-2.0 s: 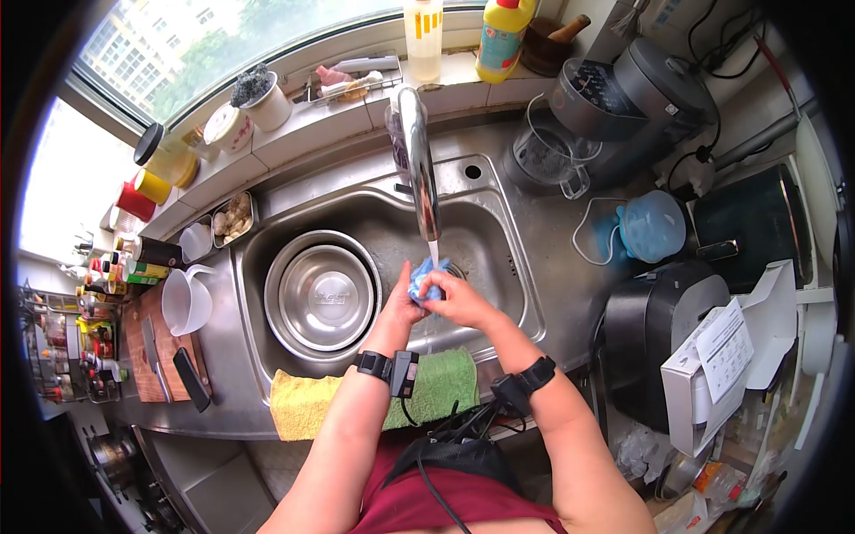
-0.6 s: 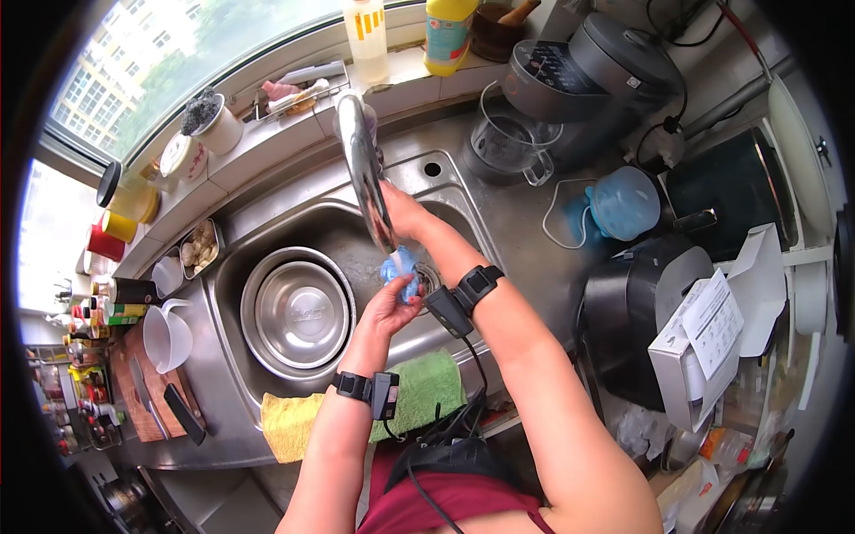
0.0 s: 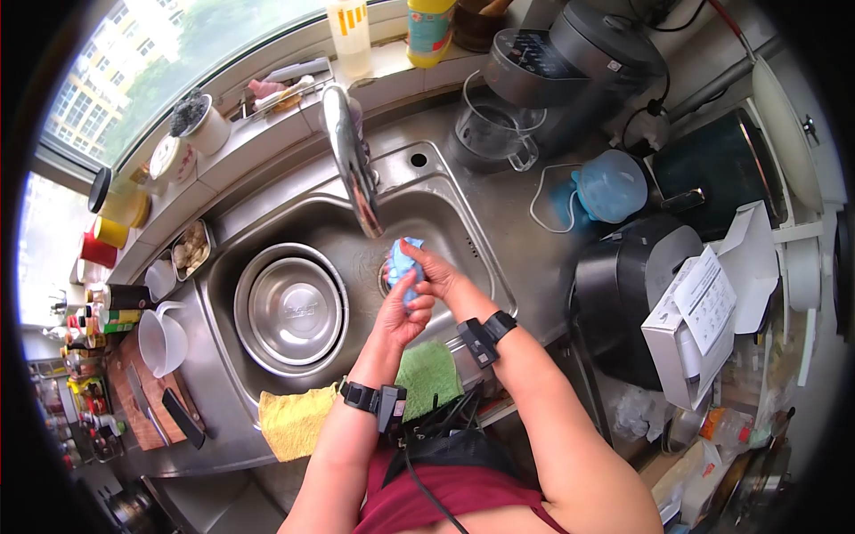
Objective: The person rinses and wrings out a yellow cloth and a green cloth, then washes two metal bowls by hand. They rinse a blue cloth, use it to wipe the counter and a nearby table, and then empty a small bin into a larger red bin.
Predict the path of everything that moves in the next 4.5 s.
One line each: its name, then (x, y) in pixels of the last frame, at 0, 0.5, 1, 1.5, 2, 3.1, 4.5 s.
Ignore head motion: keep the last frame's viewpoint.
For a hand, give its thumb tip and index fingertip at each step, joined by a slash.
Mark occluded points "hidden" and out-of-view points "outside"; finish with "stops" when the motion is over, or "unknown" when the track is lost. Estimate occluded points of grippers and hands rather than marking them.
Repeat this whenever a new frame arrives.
blue cloth: (405, 266) (414, 287) (411, 280) (404, 290) (444, 282) (531, 201) (264, 230)
left hand: (410, 271)/(418, 279) (425, 311)/(415, 315) (425, 305)/(409, 300) (415, 319)/(354, 272) (408, 307)/(400, 283) (459, 324)/(463, 318) (378, 324)/(382, 317)
right hand: (402, 240)/(393, 253) (409, 285)/(414, 284) (413, 263)/(412, 262) (441, 265)/(429, 267) (495, 236)/(485, 238) (516, 184)/(533, 171) (268, 234)/(266, 221)

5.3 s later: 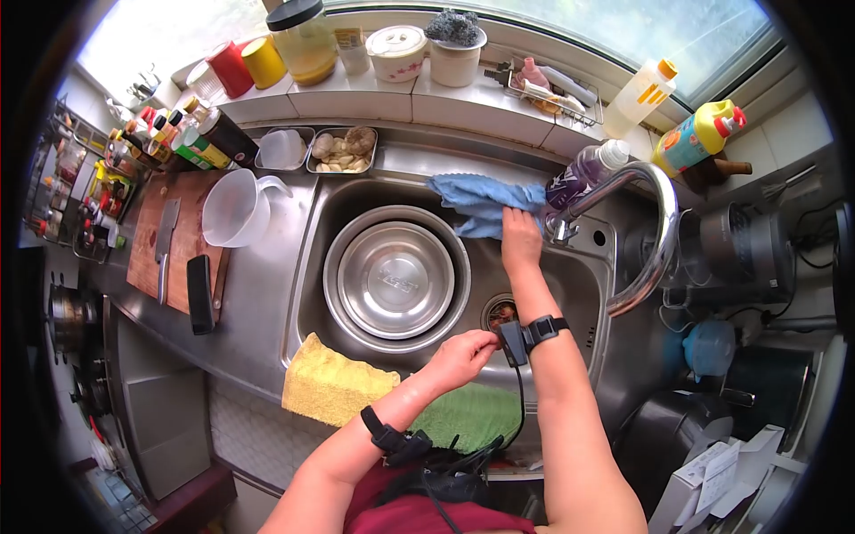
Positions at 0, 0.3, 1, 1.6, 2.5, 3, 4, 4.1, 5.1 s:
blue cloth: (486, 202) (544, 304) (566, 406) (525, 517) outside outside outside outside outside
clear crumpled plastic bag: (612, 533) (612, 533) (612, 533) (612, 533) (630, 511) outside outside outside (628, 516)
left hand: (494, 348)/(499, 343) (490, 361)/(496, 355) (505, 474)/(512, 469) outside/(507, 526) (630, 514)/(629, 484) outside outside (616, 530)/(621, 525) (609, 520)/(630, 501)
right hand: (511, 223)/(507, 206) (570, 289)/(561, 281) (565, 441)/(583, 431) outside/(533, 529) outside outside outside outside outside

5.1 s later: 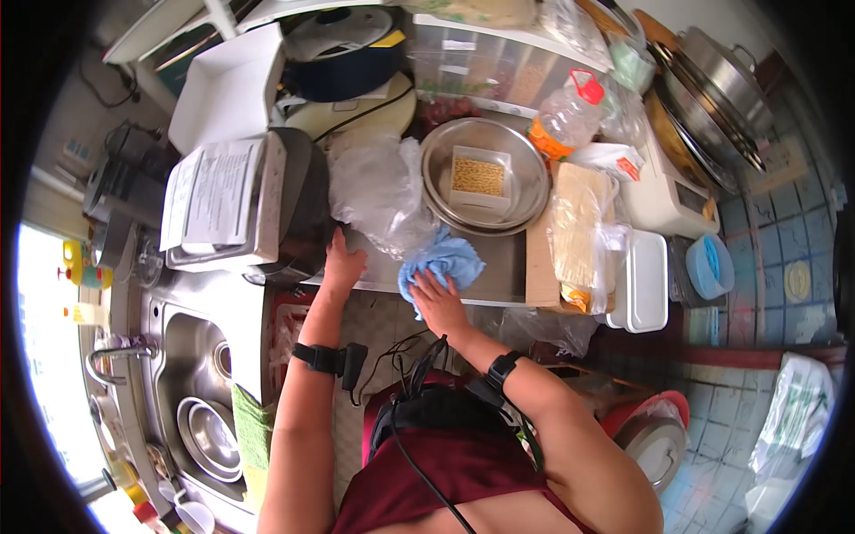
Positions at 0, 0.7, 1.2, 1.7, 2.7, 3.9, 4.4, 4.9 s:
blue cloth: (442, 266) (387, 267) (259, 364) (242, 354) stops
small white bin with folding frame: (327, 335) (327, 335) (327, 335) (327, 335) (326, 348) (351, 374) (369, 374) (443, 283)
left hand: (360, 252)/(338, 225) (300, 362)/(300, 349) (265, 449)/(266, 437) (267, 470)/(266, 461) (310, 404)/(306, 398) (318, 436)/(314, 433) (323, 430)/(320, 429) (312, 404)/(314, 401)
right hand: (419, 303)/(413, 285) (369, 308)/(360, 293) (240, 382)/(233, 371) (247, 428)/(228, 420) (328, 311)/(326, 303) (390, 351)/(387, 334) (425, 358)/(424, 342) (494, 324)/(503, 310)

